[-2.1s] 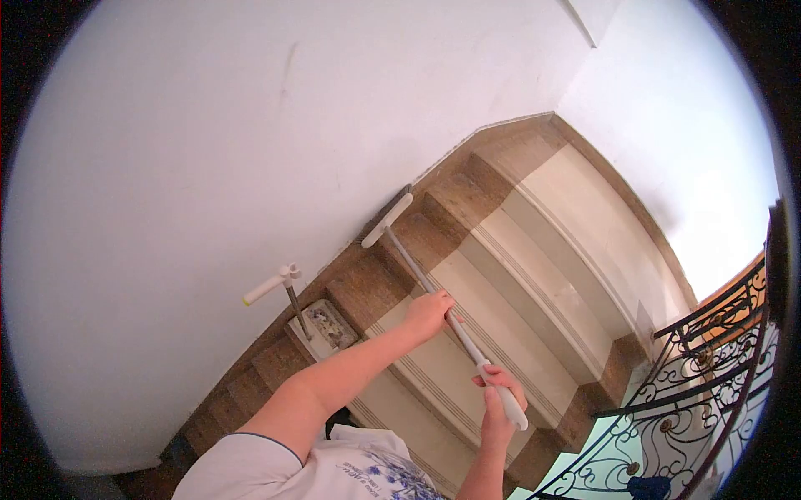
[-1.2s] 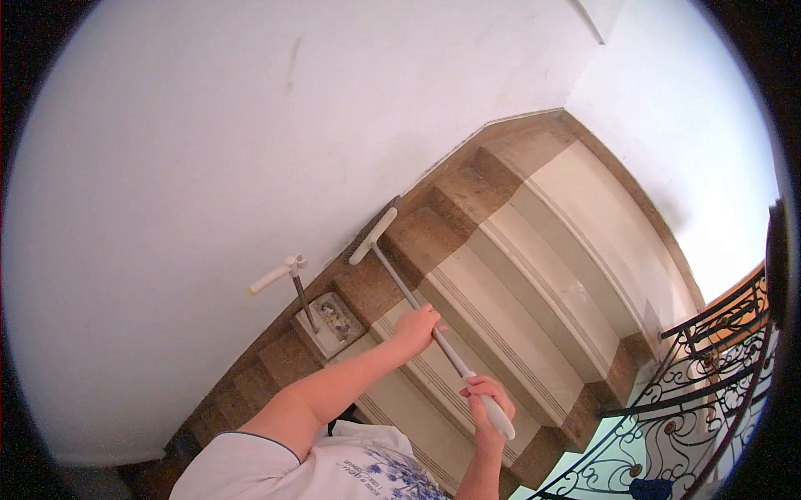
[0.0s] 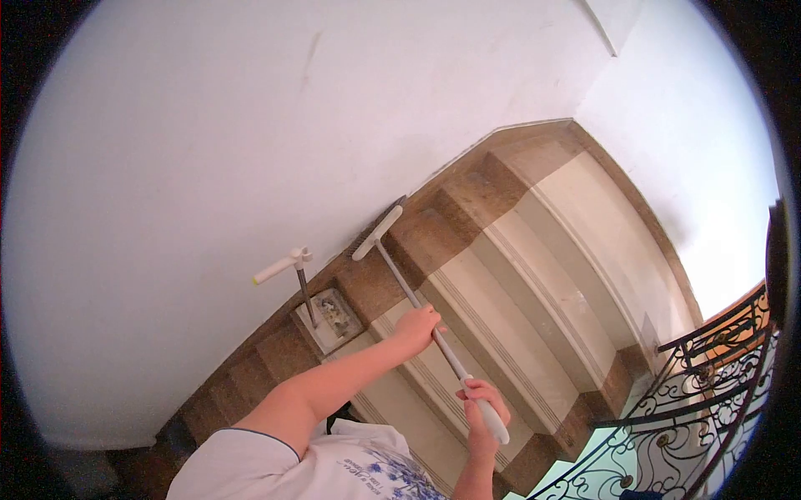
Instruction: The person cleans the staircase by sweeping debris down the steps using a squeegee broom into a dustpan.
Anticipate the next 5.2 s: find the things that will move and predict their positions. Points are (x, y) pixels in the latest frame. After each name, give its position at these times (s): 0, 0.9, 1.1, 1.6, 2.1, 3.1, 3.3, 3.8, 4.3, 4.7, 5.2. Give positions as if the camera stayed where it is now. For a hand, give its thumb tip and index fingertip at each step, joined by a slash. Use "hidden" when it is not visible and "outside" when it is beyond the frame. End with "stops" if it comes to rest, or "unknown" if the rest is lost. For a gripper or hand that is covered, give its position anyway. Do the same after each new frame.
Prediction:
white broom with long metal handle: (409, 292) (381, 321) (374, 332) (381, 361) (392, 339) (366, 369) (373, 372) (392, 351) (354, 364) (343, 375) (397, 342)
left hand: (444, 329)/(431, 326) (412, 353)/(402, 353) (407, 361)/(397, 360) (412, 385)/(400, 385) (424, 370)/(413, 370) (392, 392)/(392, 387) (403, 392)/(397, 390) (420, 379)/(414, 374) (393, 381)/(387, 378) (393, 386)/(384, 383) (437, 371)/(428, 368)
right hand: (468, 402)/(470, 395) (431, 426)/(432, 420) (428, 432)/(429, 425) (434, 449)/(437, 443) (445, 447)/(446, 442) (436, 443)/(434, 438) (439, 449)/(437, 444) (447, 454)/(447, 452) (427, 444)/(423, 441) (421, 443)/(415, 439) (457, 446)/(458, 442)

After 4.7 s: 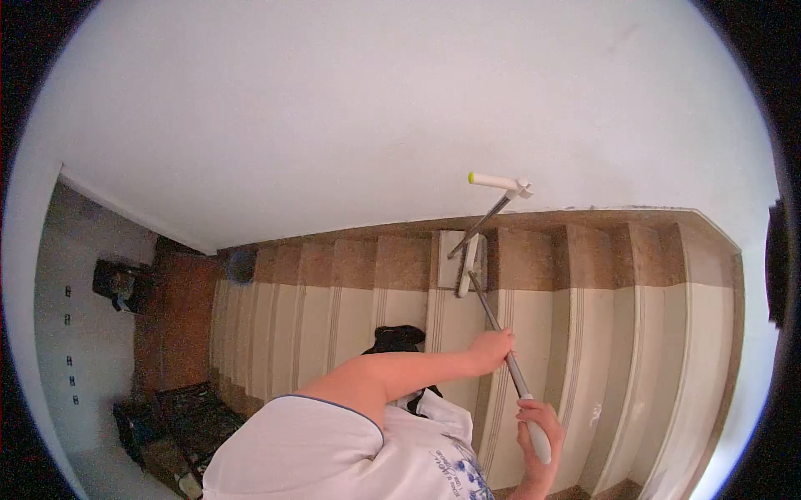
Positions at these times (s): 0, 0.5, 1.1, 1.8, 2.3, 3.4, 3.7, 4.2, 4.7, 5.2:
white broom with long metal handle: (491, 316) (566, 322) (624, 297) (593, 289) (574, 295) (525, 313) (526, 322) (563, 350) (578, 315) (582, 283)
left hand: (511, 357)/(506, 348) (560, 371)/(556, 363) (603, 344)/(604, 336) (577, 334)/(575, 328) (557, 337)/(555, 330) (518, 348)/(512, 341) (517, 357)/(510, 350) (541, 386)/(538, 377) (555, 348)/(558, 343) (561, 314)/(563, 314)
right hand: (521, 425)/(523, 418) (549, 449)/(557, 446) (590, 419)/(597, 416) (568, 407)/(578, 403) (542, 410)/(551, 408) (519, 423)/(525, 418) (521, 431)/(527, 426) (536, 461)/(547, 456) (567, 408)/(578, 405) (593, 367)/(597, 365)

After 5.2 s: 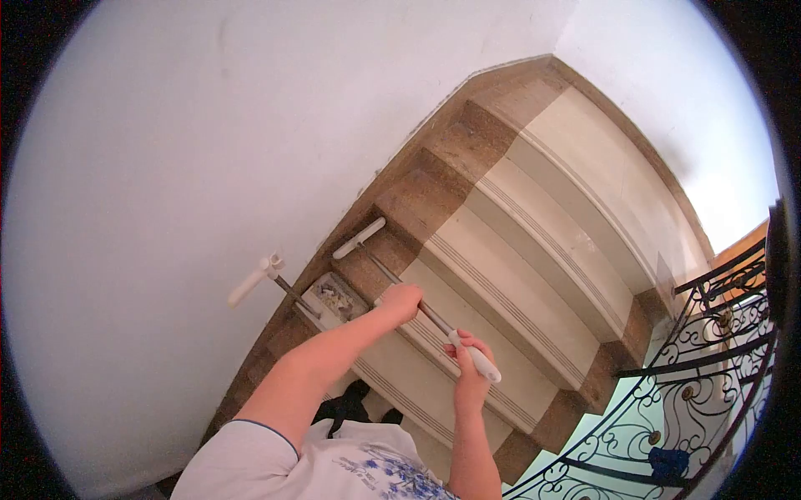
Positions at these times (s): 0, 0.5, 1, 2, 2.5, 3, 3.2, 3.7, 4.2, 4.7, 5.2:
white broom with long metal handle: (393, 278) (394, 278) (391, 281) (390, 258) (384, 271) (371, 277) (366, 290) (361, 311) (369, 321) (368, 318) (392, 269)
left hand: (411, 305)/(414, 303) (413, 306)/(414, 302) (414, 307)/(416, 303) (420, 279)/(421, 276) (418, 296)/(418, 293) (402, 301)/(402, 297) (394, 313)/(395, 306) (394, 331)/(391, 324) (403, 341)/(400, 334) (401, 337)/(399, 331) (414, 293)/(415, 290)
right hand: (461, 348)/(463, 341) (459, 335)/(459, 329) (469, 346)/(470, 338) (476, 300)/(475, 292) (477, 324)/(479, 315) (448, 327)/(448, 320) (439, 341)/(439, 333) (437, 362)/(437, 352) (450, 380)/(451, 370) (452, 372)/(453, 362) (461, 328)/(460, 321)

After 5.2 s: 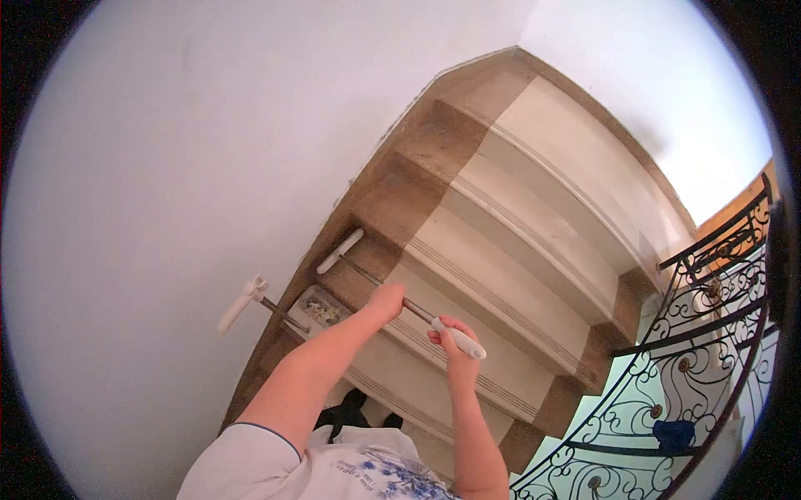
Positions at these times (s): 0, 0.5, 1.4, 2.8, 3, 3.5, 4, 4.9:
white broom with long metal handle: (374, 280) (380, 304) (387, 316) (408, 329) (434, 343) (403, 322) (429, 339) (440, 357)
left hand: (398, 301)/(399, 297) (397, 334)/(399, 330) (401, 345)/(403, 339) (422, 360)/(420, 355) (435, 365)/(431, 362) (401, 334)/(400, 329) (425, 357)/(424, 354) (449, 394)/(449, 390)
right hand: (447, 332)/(446, 325) (436, 374)/(438, 367) (426, 394)/(431, 384) (448, 413)/(450, 399) (463, 425)/(466, 408) (450, 401)/(452, 390) (458, 413)/(461, 401) (486, 456)/(490, 446)

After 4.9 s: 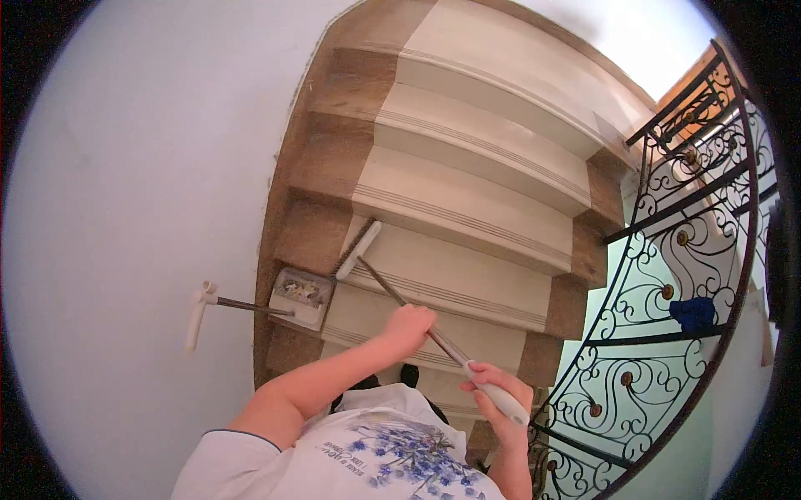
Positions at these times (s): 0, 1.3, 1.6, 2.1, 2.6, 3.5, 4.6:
white broom with long metal handle: (396, 295) (434, 296) (438, 300) (442, 298) (469, 307) (534, 347) (506, 324)
left hand: (427, 330)/(426, 326) (457, 320)/(461, 315) (462, 326)/(467, 322) (459, 320)/(461, 317) (480, 335)/(488, 328) (515, 394)/(522, 383) (471, 380)/(475, 372)
right hand: (476, 392)/(476, 379) (512, 370)/(514, 356) (525, 385)/(529, 371) (515, 373)/(518, 359) (541, 383)/(548, 354) (529, 339)/(527, 335) (462, 329)/(461, 322)

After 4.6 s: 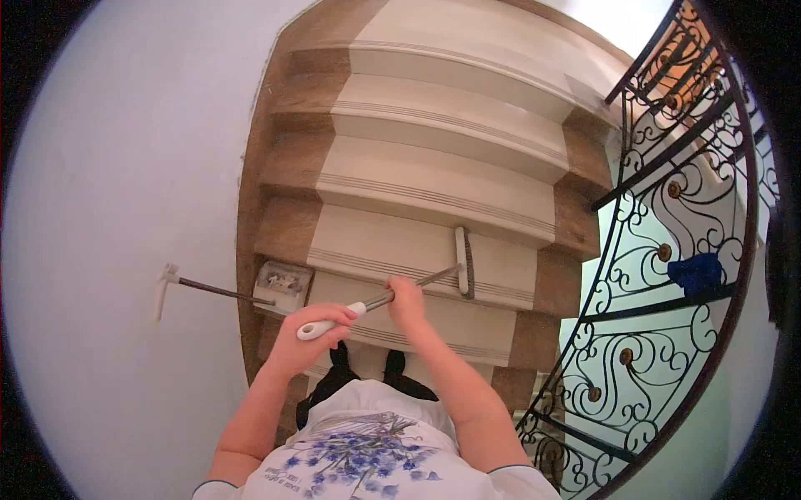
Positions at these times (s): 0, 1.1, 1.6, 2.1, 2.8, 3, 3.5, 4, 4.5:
white broom with long metal handle: (422, 282) (299, 328) (275, 278) (230, 248) (256, 234) (282, 234) (257, 261) (236, 280) (239, 307)
left hand: (346, 334)/(350, 324) (249, 375)/(247, 367) (222, 282)/(221, 281) (173, 241)/(175, 240) (188, 220)/(192, 213) (215, 218)/(219, 212) (201, 259)/(203, 259) (181, 290)/(183, 289) (179, 330)/(178, 318)
right hand: (394, 297)/(390, 288) (329, 316)/(320, 309) (308, 278)/(310, 273) (264, 248)/(264, 244) (287, 235)/(289, 230) (314, 242)/(315, 237) (289, 265)/(288, 262) (266, 279)/(262, 278) (273, 300)/(265, 298)

